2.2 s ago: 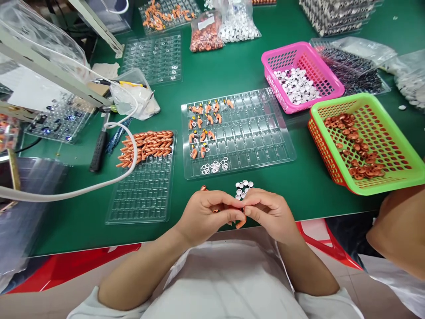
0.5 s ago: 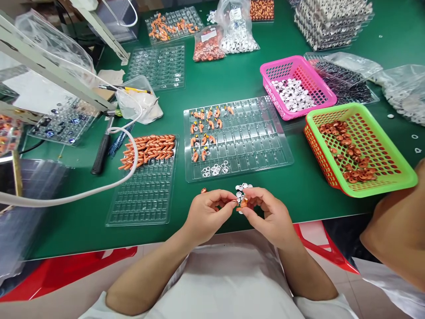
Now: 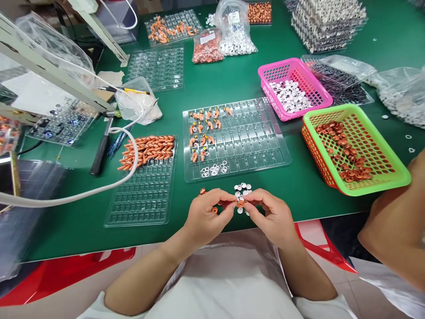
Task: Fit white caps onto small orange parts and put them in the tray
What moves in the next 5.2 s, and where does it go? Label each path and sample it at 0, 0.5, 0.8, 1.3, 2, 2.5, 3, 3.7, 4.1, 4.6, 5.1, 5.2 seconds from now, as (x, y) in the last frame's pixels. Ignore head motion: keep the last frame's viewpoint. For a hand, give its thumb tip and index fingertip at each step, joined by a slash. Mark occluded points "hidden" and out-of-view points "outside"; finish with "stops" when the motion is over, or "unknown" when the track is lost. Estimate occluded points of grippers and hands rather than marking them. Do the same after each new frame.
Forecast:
left hand: (232, 202)/(237, 204) (236, 209)/(239, 199) (243, 210)/(247, 205) (237, 204)/(242, 199) (241, 204)/(239, 198) (240, 201)/(240, 194) (240, 201)/(241, 194) stops

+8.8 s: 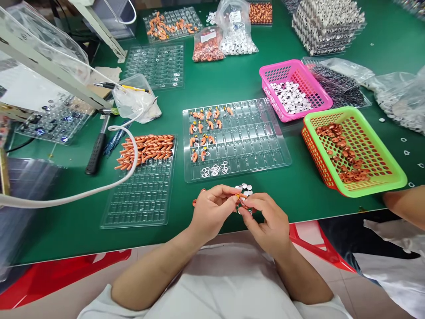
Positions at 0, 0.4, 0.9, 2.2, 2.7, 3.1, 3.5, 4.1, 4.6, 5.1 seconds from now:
small orange earbud shell assembly: (240, 200) (242, 199) (244, 198) (247, 198) (248, 196) (247, 197) (248, 208) (249, 213) (247, 212) (246, 207)
left hand: (241, 197)/(242, 194) (239, 196)/(245, 191) (241, 199)/(246, 192) (241, 202)/(249, 196) (241, 208)/(256, 197) (242, 206)/(254, 200) (245, 210)/(248, 208) (242, 215)/(254, 215) (241, 213)/(251, 213) (244, 210)/(248, 207)
right hand: (244, 209)/(242, 206) (246, 207)/(246, 202) (247, 208)/(246, 203) (247, 209)/(248, 202) (251, 207)/(250, 200) (251, 207)/(249, 201) (252, 211)/(248, 205) (254, 214)/(250, 208) (252, 214)/(249, 209) (250, 210)/(248, 205)

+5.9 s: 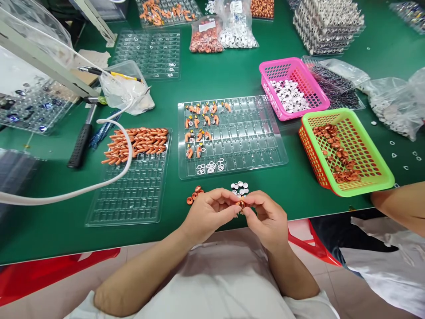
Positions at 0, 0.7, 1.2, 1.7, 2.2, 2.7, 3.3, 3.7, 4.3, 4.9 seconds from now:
small orange earbud shell assembly: (241, 206) (235, 202) (235, 202) (237, 202) (239, 198) (240, 198) (244, 206) stops
left hand: (244, 209)/(241, 203) (237, 204)/(237, 198) (234, 205)/(235, 199) (236, 202)/(237, 198) (236, 201)/(242, 195) (237, 203)/(243, 200) (240, 210)/(244, 210) (237, 208)/(242, 208) stops

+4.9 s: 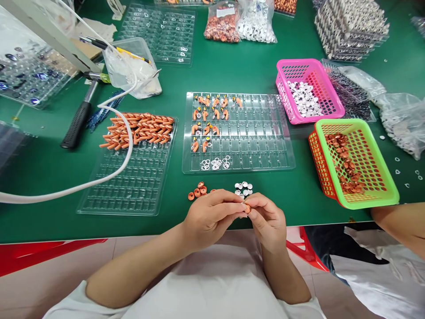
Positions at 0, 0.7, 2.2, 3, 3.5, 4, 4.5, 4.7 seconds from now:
left hand: (241, 211)/(249, 212) (240, 211)/(246, 212) (240, 216)/(247, 219) (237, 214)/(248, 212) (238, 213)/(250, 213) (241, 216)/(241, 212) (241, 214)/(241, 213) (242, 211)/(242, 206)
right hand: (251, 212)/(247, 205) (249, 215)/(247, 205) (248, 219)/(243, 212) (247, 218)/(241, 216) (248, 215)/(243, 214) (247, 217)/(240, 214) (247, 218)/(239, 210) (247, 217)/(240, 208)

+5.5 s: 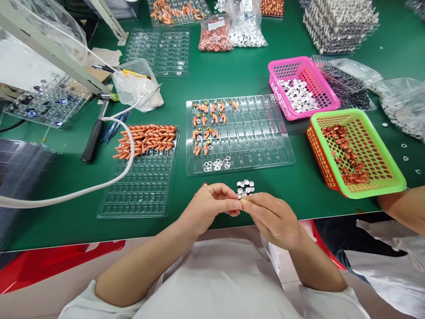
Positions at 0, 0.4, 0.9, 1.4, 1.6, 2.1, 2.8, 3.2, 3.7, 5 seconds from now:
small orange earbud shell assembly: (240, 204) (239, 200) (237, 198) (238, 199) (240, 200) (242, 204) (246, 209) (247, 209) (247, 209) (241, 213)
left hand: (244, 204)/(235, 200) (243, 201)/(231, 196) (244, 201)/(236, 187) (244, 203)/(238, 185) (243, 205)/(236, 183) (241, 209)/(243, 189) (243, 212)/(256, 203) (239, 213)/(259, 208) (237, 213)/(256, 204) (246, 208)/(238, 207)
right hand: (253, 211)/(236, 205) (248, 213)/(238, 203) (249, 210)/(241, 202) (249, 209)/(242, 200) (250, 209)/(247, 198) (251, 207)/(248, 202) (251, 209)/(245, 205) (250, 208)/(243, 206) (250, 209)/(243, 205) (243, 217)/(239, 208)

